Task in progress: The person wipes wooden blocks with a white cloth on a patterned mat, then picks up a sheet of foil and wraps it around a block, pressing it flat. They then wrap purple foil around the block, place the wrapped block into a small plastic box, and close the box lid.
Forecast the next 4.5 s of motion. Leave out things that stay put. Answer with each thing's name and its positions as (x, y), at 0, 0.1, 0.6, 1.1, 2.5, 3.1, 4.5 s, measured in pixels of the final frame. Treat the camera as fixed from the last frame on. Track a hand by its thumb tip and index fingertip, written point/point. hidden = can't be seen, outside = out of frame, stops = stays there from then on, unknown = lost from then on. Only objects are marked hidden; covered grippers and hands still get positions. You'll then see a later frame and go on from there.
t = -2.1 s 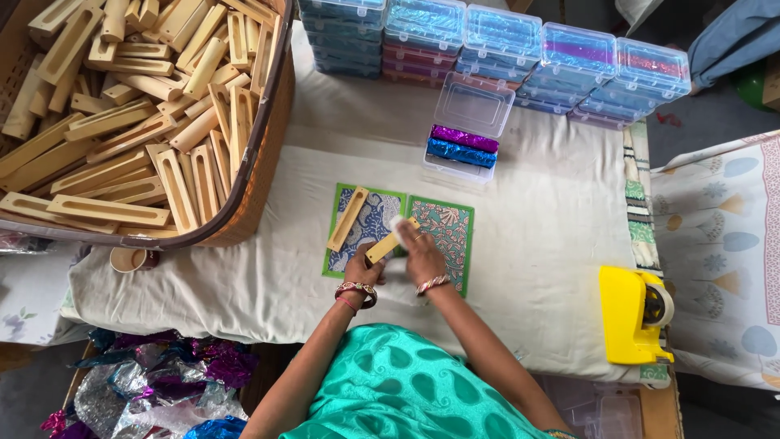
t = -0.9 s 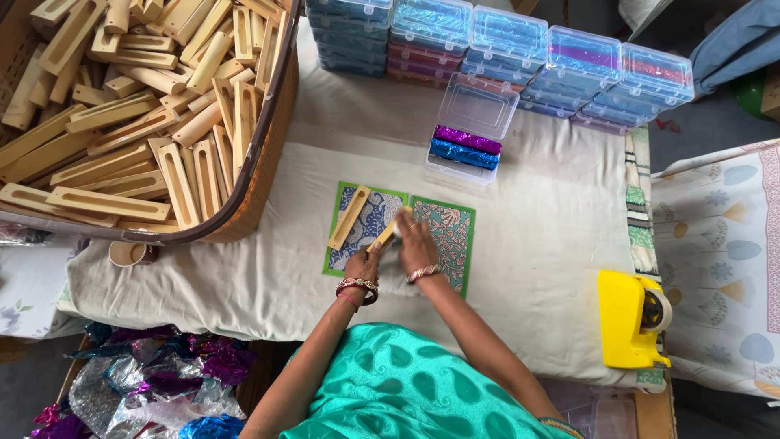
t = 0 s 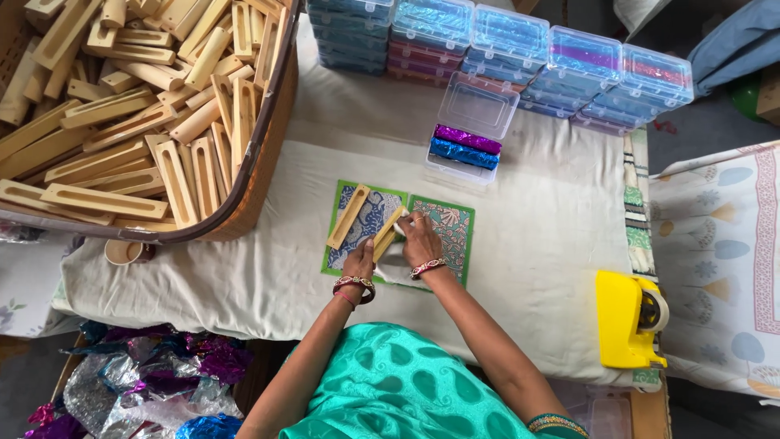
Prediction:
slotted wooden block: (388, 232) (389, 231) (387, 227) (381, 235) (410, 242) (410, 227) (413, 237)
white cloth: (394, 265) (392, 263) (383, 256) (392, 268) (421, 254) (388, 243) (427, 251)
left hand: (371, 241)/(374, 237) (370, 241)/(374, 237) (361, 238)/(372, 251) (365, 242)/(373, 252) (392, 247)/(406, 259) (378, 234)/(393, 260) (394, 241)/(402, 256)
right hand: (413, 233)/(399, 221) (407, 238)/(394, 225) (393, 267)/(381, 251) (406, 230)/(395, 204) (435, 215)/(432, 206) (392, 260)/(389, 239) (442, 213)/(440, 197)

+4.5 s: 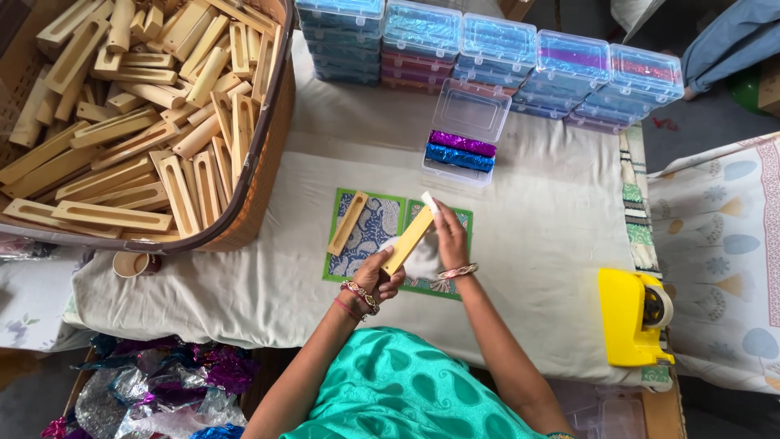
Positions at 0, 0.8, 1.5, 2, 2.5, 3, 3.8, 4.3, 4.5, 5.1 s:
slotted wooden block: (408, 240) (403, 229) (412, 242) (391, 229) (386, 230) (395, 231) (399, 230) (393, 235) (391, 227) (392, 222)
white cloth: (423, 254) (387, 256) (423, 267) (410, 271) (408, 272) (405, 290) (373, 238) (409, 276) (409, 278) (403, 261)
left hand: (389, 245)/(398, 259) (382, 240)/(390, 258) (392, 260)/(374, 229) (383, 260)/(377, 231) (380, 257)/(376, 240) (383, 256)/(377, 243) (384, 256)/(377, 243) (388, 252)/(377, 241) (386, 235)/(376, 219) (402, 233)/(400, 213)
right hand: (436, 216)/(433, 200) (398, 270)/(390, 254) (442, 216)/(446, 215) (429, 233)/(431, 222) (421, 231)/(423, 222) (393, 249)/(388, 243) (393, 252)/(381, 238) (429, 241)/(430, 218) (434, 241)/(437, 228) (417, 236)/(407, 214)

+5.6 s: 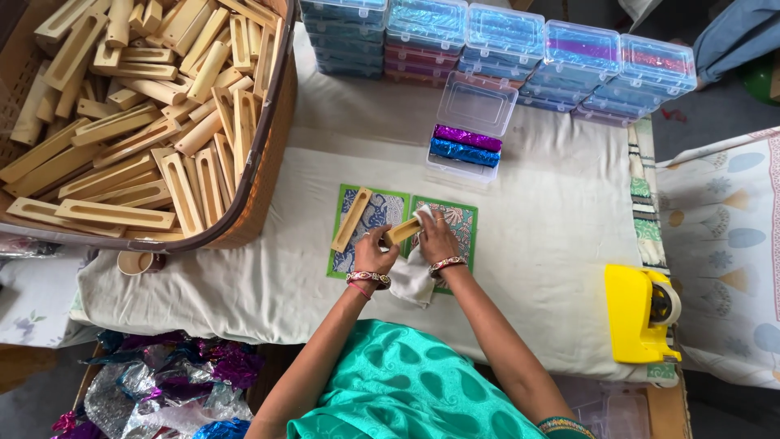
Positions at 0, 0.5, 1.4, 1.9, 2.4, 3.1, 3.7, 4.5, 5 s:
slotted wooden block: (403, 230) (410, 235) (372, 236) (372, 236) (372, 236) hidden hidden hidden hidden
slotted wooden block: (351, 218) (351, 218) (354, 223) (378, 201) (429, 267) (397, 226) (395, 229) (410, 209) (413, 208)
white cloth: (413, 276) (434, 296) (529, 274) stops
left hand: (398, 245)/(390, 227) (390, 239)/(388, 227) (370, 274)/(374, 264) (368, 269)/(374, 260) (364, 266)/(373, 258) stops
right hand: (421, 230)/(420, 212) (451, 272)/(454, 267) (376, 237)/(360, 222) (383, 218)/(384, 198) (440, 281)/(435, 259) (416, 233)/(405, 216) (409, 237)/(400, 217) (422, 219)/(416, 198) (428, 224)/(420, 193)

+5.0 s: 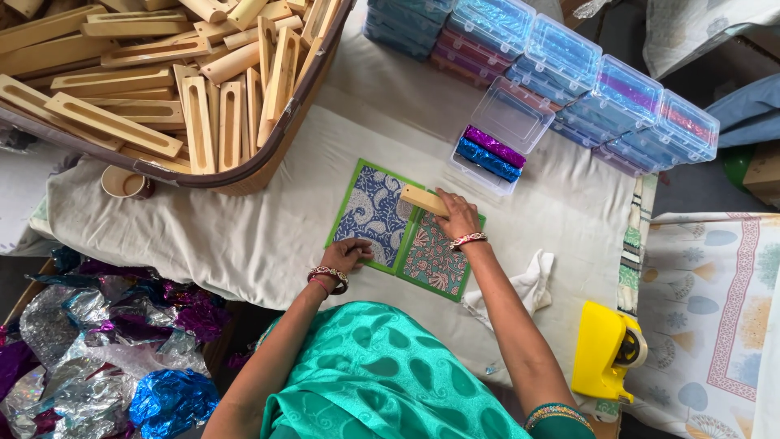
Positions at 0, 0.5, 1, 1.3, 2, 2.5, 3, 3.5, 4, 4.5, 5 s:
purple and silver foil sheet: hidden hidden hidden hidden hidden hidden hidden hidden (187, 281) (187, 281) (166, 259)
left hand: (358, 250)/(370, 245) (359, 250)/(370, 244) (360, 249)/(370, 244) (360, 251)/(371, 246) (356, 251)/(365, 246) (352, 251)/(360, 245) (319, 277)/(321, 268) (206, 337)/(187, 329) (198, 344)/(175, 324) (205, 364)/(179, 345) (96, 335)/(111, 319)
right hand: (436, 220)/(437, 188) (453, 227)/(461, 193) (455, 223)/(462, 194) (455, 227)/(462, 195) (479, 284)/(492, 270) (440, 255)/(466, 231) (434, 246)/(454, 223) (430, 228)/(448, 210) (198, 311)/(173, 294) (150, 290)/(130, 266) (147, 276)/(144, 269)

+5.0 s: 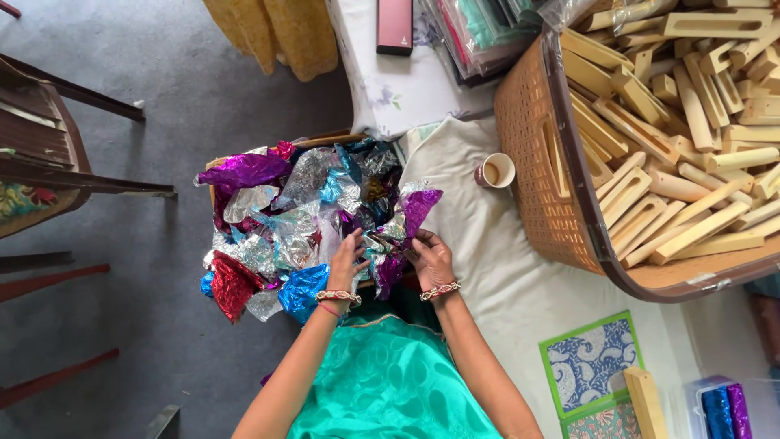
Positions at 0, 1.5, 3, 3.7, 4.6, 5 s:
purple and silver foil sheet: (408, 219) (456, 258) (528, 378) (521, 367) (520, 366) (534, 375)
left hand: (351, 240)/(358, 231) (333, 225)/(314, 202) (560, 352)/(548, 352) (561, 350)/(556, 339) (489, 347)/(487, 346) (567, 412)/(594, 403)
right hand: (415, 242)/(416, 233) (492, 275)/(494, 265) outside (558, 399)/(585, 394) (567, 396)/(595, 395) (557, 397)/(592, 393)

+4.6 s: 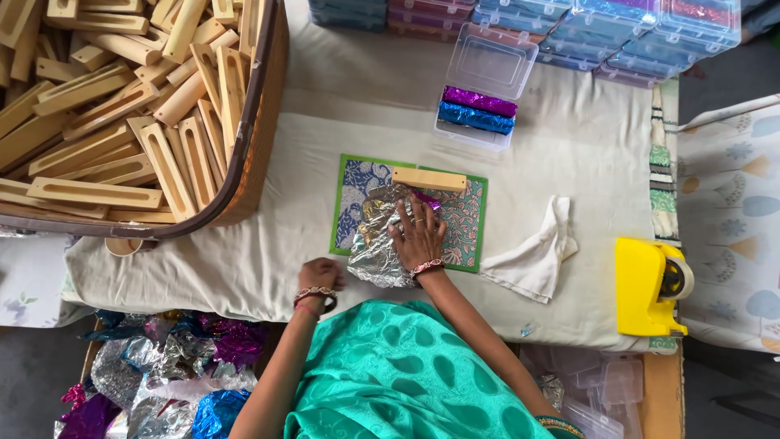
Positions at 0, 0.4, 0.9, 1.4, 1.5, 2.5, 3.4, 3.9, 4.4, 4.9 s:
slotted wooden block: (429, 179) (429, 179) (429, 179) (422, 177) (438, 182) (534, 196) stops
purple and silver foil sheet: (384, 238) (400, 227) (408, 237) (406, 235) (408, 235) (408, 231) (404, 232) (407, 236) (389, 242) (403, 238)
left hand: (343, 265)/(344, 266) (407, 232)/(407, 205) (403, 242)/(392, 204) (403, 241)/(392, 204) (403, 241)/(392, 204) (390, 233)/(385, 202) (392, 228)/(386, 198) (393, 227)/(388, 196) (359, 219)/(349, 189) (392, 275)/(390, 242)
right hand: (391, 227)/(400, 201) (396, 231)/(404, 201) (441, 222)/(465, 201) (437, 189)/(428, 160) (452, 193)/(446, 167) (373, 224)/(372, 196) (389, 250)/(399, 218) (427, 266)/(437, 236) (393, 234)/(401, 204) (418, 206)/(427, 183)

